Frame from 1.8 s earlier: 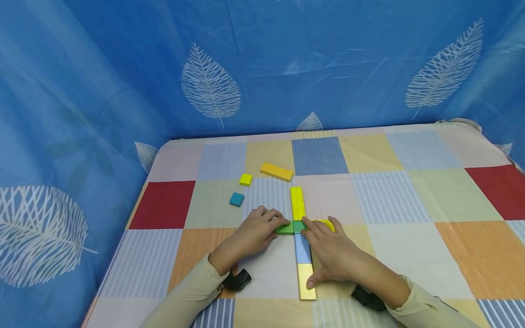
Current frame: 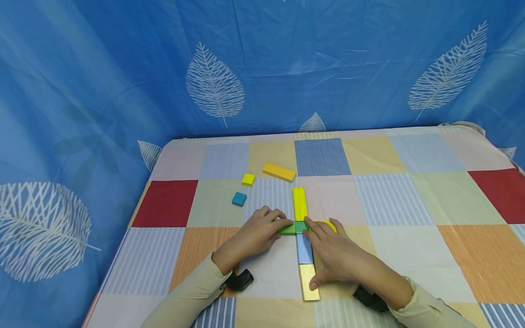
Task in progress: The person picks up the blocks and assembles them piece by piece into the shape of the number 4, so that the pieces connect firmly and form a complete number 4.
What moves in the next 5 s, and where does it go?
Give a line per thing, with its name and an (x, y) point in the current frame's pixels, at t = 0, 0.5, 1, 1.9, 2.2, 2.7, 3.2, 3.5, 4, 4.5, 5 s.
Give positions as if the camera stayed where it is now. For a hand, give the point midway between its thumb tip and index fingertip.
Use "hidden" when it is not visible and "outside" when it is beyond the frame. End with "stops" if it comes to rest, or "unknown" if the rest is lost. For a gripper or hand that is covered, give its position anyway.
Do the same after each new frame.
left hand: (289, 230) (290, 229) (290, 229) (289, 230) (290, 230) (289, 229) (289, 230) (289, 231) (290, 231) (278, 217) (251, 202)

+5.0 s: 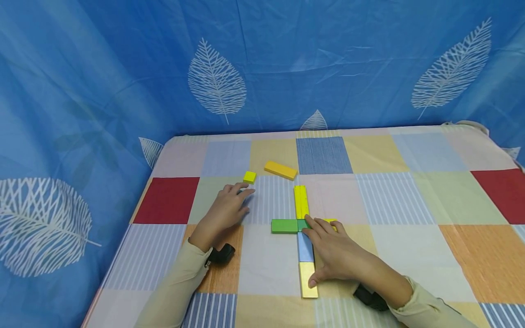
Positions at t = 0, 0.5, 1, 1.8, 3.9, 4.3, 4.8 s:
small teal square block: (243, 198) (244, 201) (250, 208) (260, 219) stops
left hand: (254, 200) (249, 201) (253, 208) (265, 222) (268, 226) (269, 223) (264, 182)

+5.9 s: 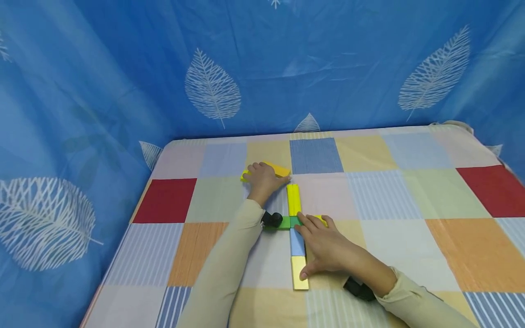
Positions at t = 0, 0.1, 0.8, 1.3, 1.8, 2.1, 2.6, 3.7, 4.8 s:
long orange rectangular block: (277, 169) (276, 169) (273, 178) (269, 191) (270, 193) (270, 194) stops
left hand: (277, 173) (276, 172) (274, 179) (271, 191) (274, 192) (273, 195) (272, 197) stops

